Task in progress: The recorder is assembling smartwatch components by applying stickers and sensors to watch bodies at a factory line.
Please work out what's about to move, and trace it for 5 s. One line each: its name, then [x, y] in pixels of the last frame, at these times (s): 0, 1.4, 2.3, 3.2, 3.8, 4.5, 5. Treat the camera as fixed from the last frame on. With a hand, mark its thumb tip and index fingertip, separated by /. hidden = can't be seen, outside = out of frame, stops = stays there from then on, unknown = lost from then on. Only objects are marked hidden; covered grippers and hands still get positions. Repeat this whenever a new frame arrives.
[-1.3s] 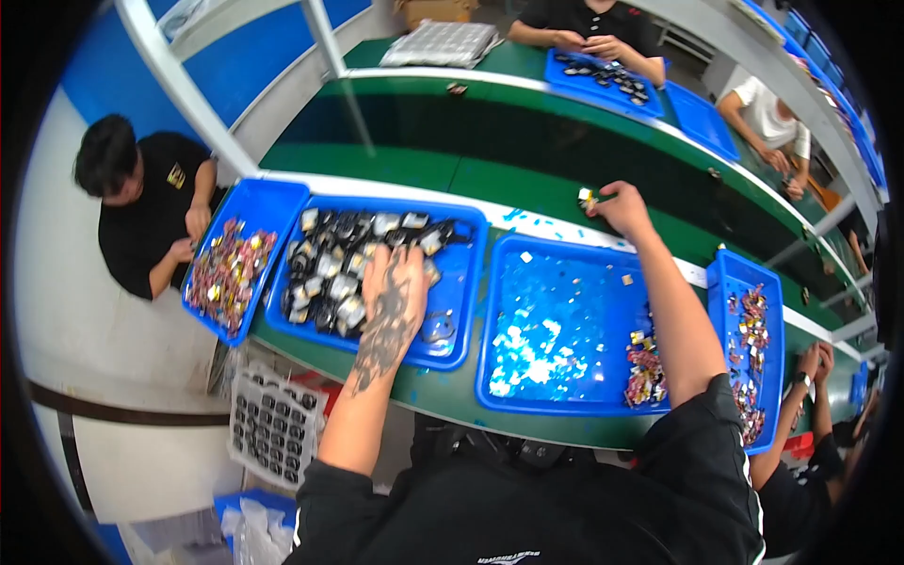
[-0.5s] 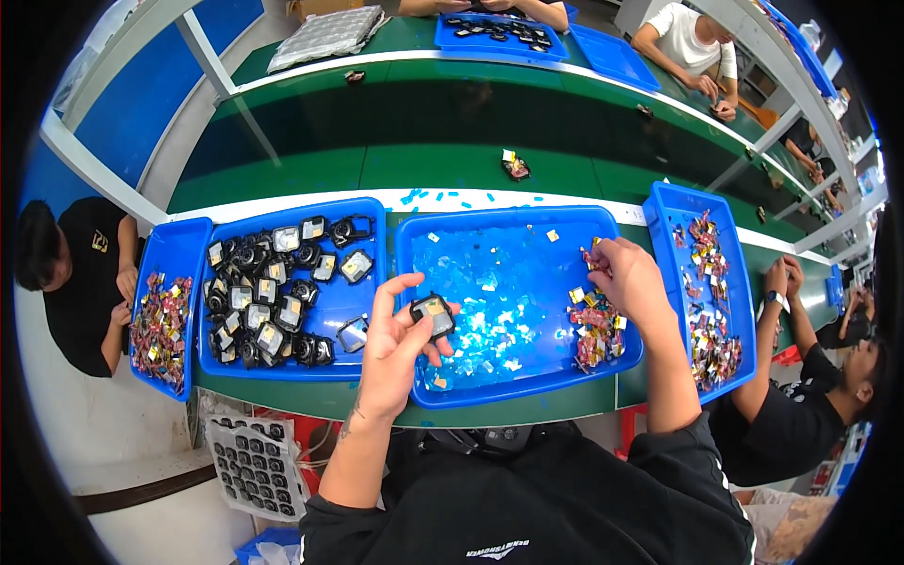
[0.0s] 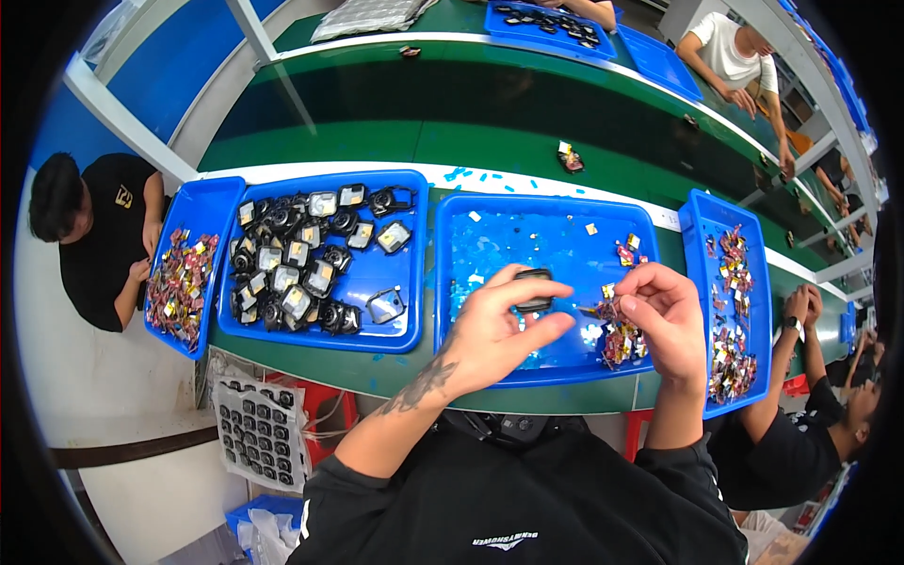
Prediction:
black watch body: [533, 291] [519, 307] [520, 293] [522, 306] [512, 301] [503, 317] [500, 339]
red circuit board with battery: [605, 308] [549, 329] [545, 320] [525, 325] [527, 324] [531, 333] [530, 341]
left hand: [556, 326]/[567, 291] [545, 339]/[543, 326] [517, 311]/[514, 261] [521, 333]/[528, 284] [513, 322]/[510, 270] [518, 337]/[533, 314] [510, 349]/[526, 329]
right hand: [620, 300]/[617, 290] [562, 331]/[561, 328] [556, 319]/[551, 306] [530, 321]/[537, 317] [527, 345]/[550, 319] [541, 346]/[549, 328] [552, 342]/[552, 331]

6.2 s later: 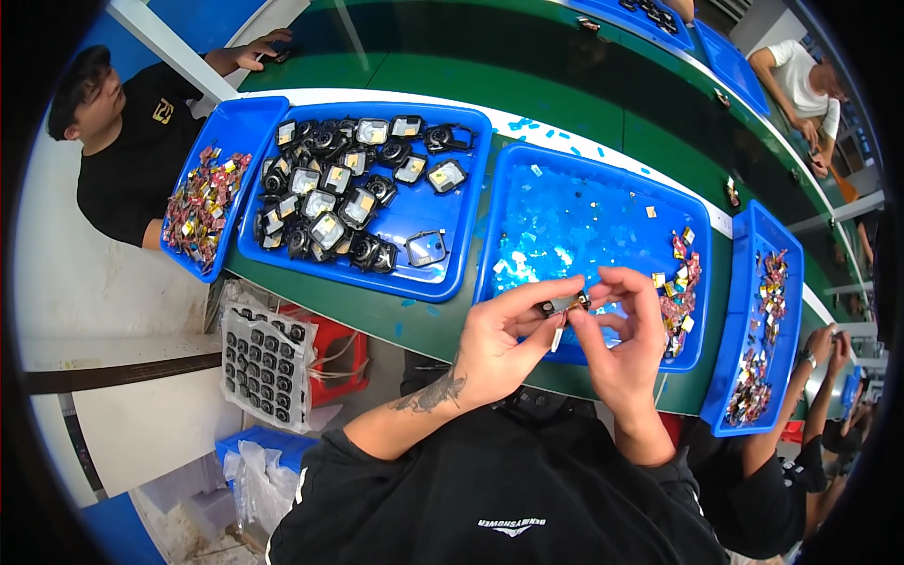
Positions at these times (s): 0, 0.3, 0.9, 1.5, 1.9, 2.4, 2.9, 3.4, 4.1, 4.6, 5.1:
black watch body: [564, 304] [555, 285] [643, 131] [715, 153] stops
red circuit board with battery: [566, 318] [558, 307] [635, 128] [706, 149] stops
black watch body: [446, 177] [446, 177] [444, 176] [569, 289] [552, 271] [590, 275] [563, 262] [574, 253] [588, 269] [590, 277] [582, 269]
red circuit board with battery: hidden hidden hidden hidden [673, 286] [619, 307] [591, 300] [593, 312] [582, 315] [581, 321] [568, 317]
left hand: [559, 324]/[574, 276] [555, 307]/[548, 238] [438, 197]/[434, 173] [563, 314]/[561, 248] [552, 283]/[551, 246] [607, 320]/[606, 301] [583, 295]/[586, 286] [579, 288]/[599, 271] [575, 294]/[586, 251] [576, 302]/[592, 255] [562, 287]/[568, 233]
right hand: [575, 314]/[602, 276] [570, 298]/[584, 253] [640, 137]/[655, 129] [586, 281]/[580, 275] [682, 291]/[682, 281] [623, 300]/[632, 294] [604, 312]/[610, 306] [622, 305]/[628, 295] [593, 287]/[600, 281] [594, 295]/[600, 296] [574, 319]/[587, 289]

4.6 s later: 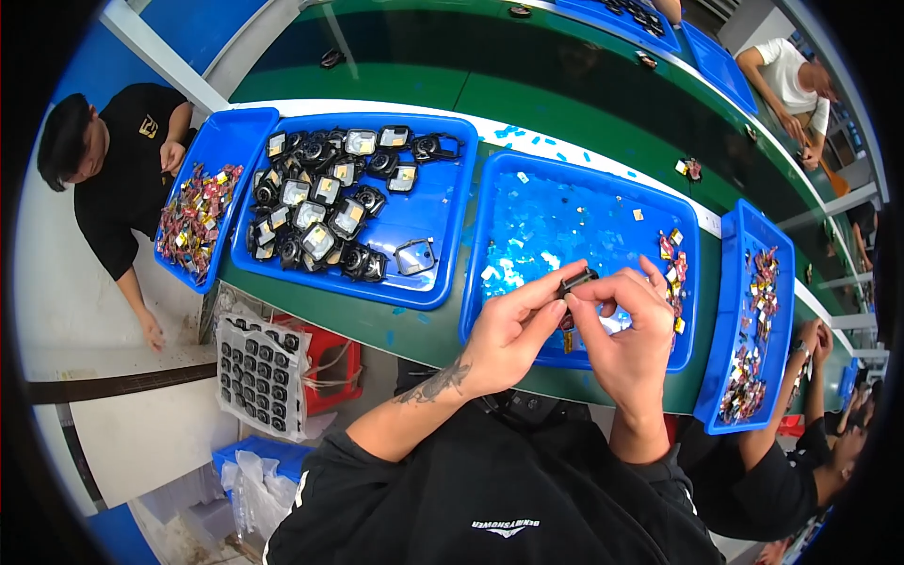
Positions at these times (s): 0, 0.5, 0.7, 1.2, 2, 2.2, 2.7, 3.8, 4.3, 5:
black watch body: [576, 281] [569, 274] [556, 274] [543, 311] [551, 301] [552, 329] [554, 331] [547, 308] [545, 309] [546, 297]
red circuit board with battery: [568, 325] [557, 321] [549, 315] [569, 329] [575, 317] [582, 330] [575, 335] [575, 344] [569, 319] [568, 304]
left hand: [563, 306]/[577, 259] [548, 292]/[553, 238] [538, 295]/[549, 246] [538, 325]/[557, 308] [557, 329]/[561, 312] [540, 339]/[545, 321] [538, 340]/[555, 325] [545, 342]/[557, 318] [558, 348]/[557, 333] [557, 333]/[563, 298]
right hand: [581, 298]/[587, 299] [562, 323]/[574, 293] [553, 325]/[563, 308] [563, 351]/[590, 308] [588, 312]/[593, 315] [592, 309]/[593, 325] [567, 342]/[577, 310] [571, 346]/[581, 331] [595, 328]/[595, 309] [573, 321]/[580, 318]

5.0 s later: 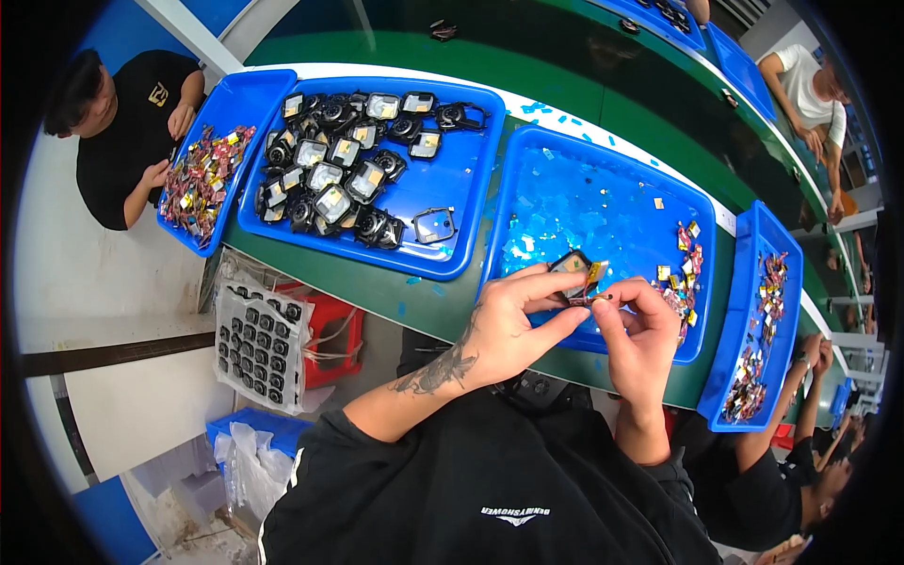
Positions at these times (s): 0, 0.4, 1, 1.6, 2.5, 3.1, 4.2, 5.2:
black watch body: [571, 274] [572, 281] [579, 279] [576, 277] [634, 104] [711, 165] stops
red circuit board with battery: [592, 284] [589, 277] [598, 279] [580, 271] [630, 100] [710, 160] stops
black watch body: [425, 144] [425, 144] [425, 144] [425, 144] [425, 144] [425, 144] [522, 286] [569, 279]
red circuit board with battery: hidden hidden hidden hidden hidden hidden [681, 236] [620, 287]
empty black watch frame: [473, 117] [473, 117] [473, 117] [473, 117] [473, 117] [478, 127] [448, 190] [448, 190]
left hand: [577, 313]/[586, 277] [576, 311]/[578, 247] [575, 304]/[578, 255] [575, 295]/[572, 253] unknown
right hand: [594, 303]/[601, 300] [586, 294]/[595, 296] [588, 295]/[605, 292] [590, 283]/[601, 254] [629, 102]/[636, 92] [484, 147]/[491, 135] [682, 244]/[688, 237] [631, 291]/[632, 275]

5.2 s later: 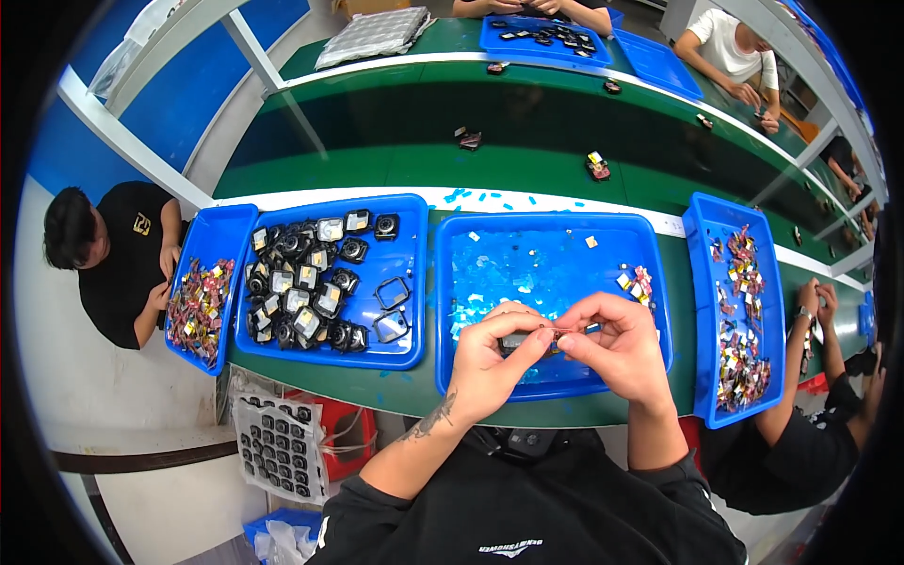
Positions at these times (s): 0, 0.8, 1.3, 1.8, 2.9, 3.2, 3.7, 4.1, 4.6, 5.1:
black watch body: [517, 340] [497, 328] [504, 310] [508, 313] [478, 277] [527, 288] [558, 303] [554, 308] [546, 311] [531, 313]
red circuit board with battery: [554, 338] [546, 341] [542, 328] [528, 333] [558, 331] [563, 331] [545, 343] stops
left hand: [549, 340]/[551, 328] [532, 344]/[534, 331] [540, 337]/[542, 317] [541, 338]/[542, 328] [490, 283]/[486, 249] [526, 293]/[519, 267] [547, 333]/[553, 289] [545, 339]/[548, 294] [529, 326]/[530, 285] [527, 344]/[543, 314]
right hand: [562, 339]/[561, 324] [553, 338]/[552, 324] [557, 325]/[557, 319] [555, 322]/[562, 317] [575, 315]/[578, 308] [559, 332]/[559, 320] [562, 324]/[566, 317] [557, 325]/[564, 322] [564, 317]/[578, 295] [565, 340]/[569, 327]

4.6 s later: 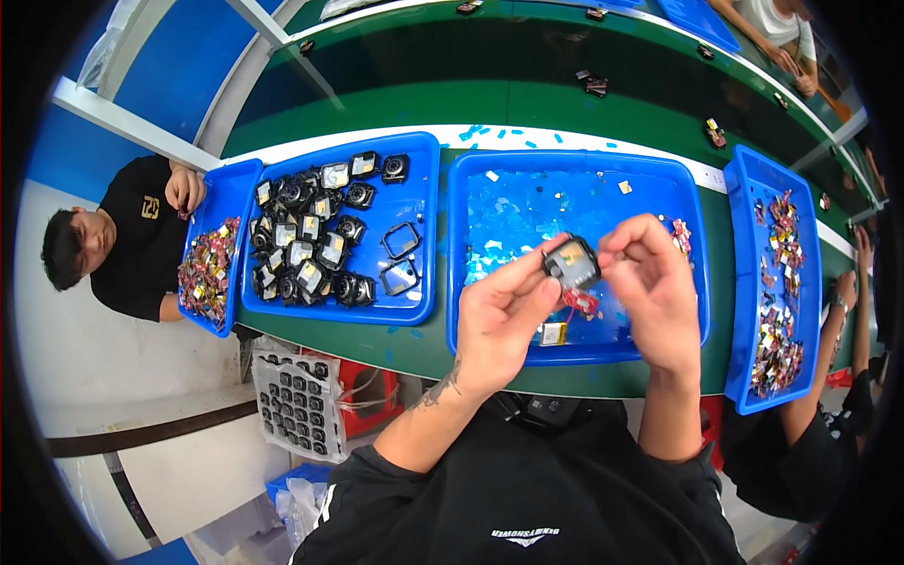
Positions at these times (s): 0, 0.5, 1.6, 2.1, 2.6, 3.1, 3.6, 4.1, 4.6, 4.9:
black watch body: [572, 264] [543, 271] [545, 319] [536, 300] [462, 310] [570, 110] [585, 101] stops
red circuit board with battery: [571, 311] [561, 308] [538, 324] [527, 303] [455, 313] [563, 107] [581, 96] stops
black watch body: [395, 168] [395, 168] [395, 168] [395, 168] [395, 168] [401, 169] [407, 171] [530, 254] [537, 268] [541, 265]
red circuit board with battery: hidden hidden hidden hidden hidden hidden [674, 229] [635, 229] [574, 304] [577, 296]
left hand: [552, 281]/[554, 233] [549, 302]/[568, 268] [553, 324]/[567, 307] [560, 317]/[566, 271] [553, 310]/[527, 247] [411, 184]/[400, 165] [397, 172]/[402, 158] [564, 269]/[571, 238] [566, 302]/[561, 291] [565, 304]/[562, 288]
right hand: [592, 272]/[610, 247] [593, 300]/[598, 285] [589, 309]/[586, 297] [578, 308]/[599, 279] [567, 301]/[574, 263] [574, 116]/[591, 102] [670, 226]/[667, 219] [644, 238]/[651, 234] [580, 290]/[585, 286] [577, 278]/[580, 290]

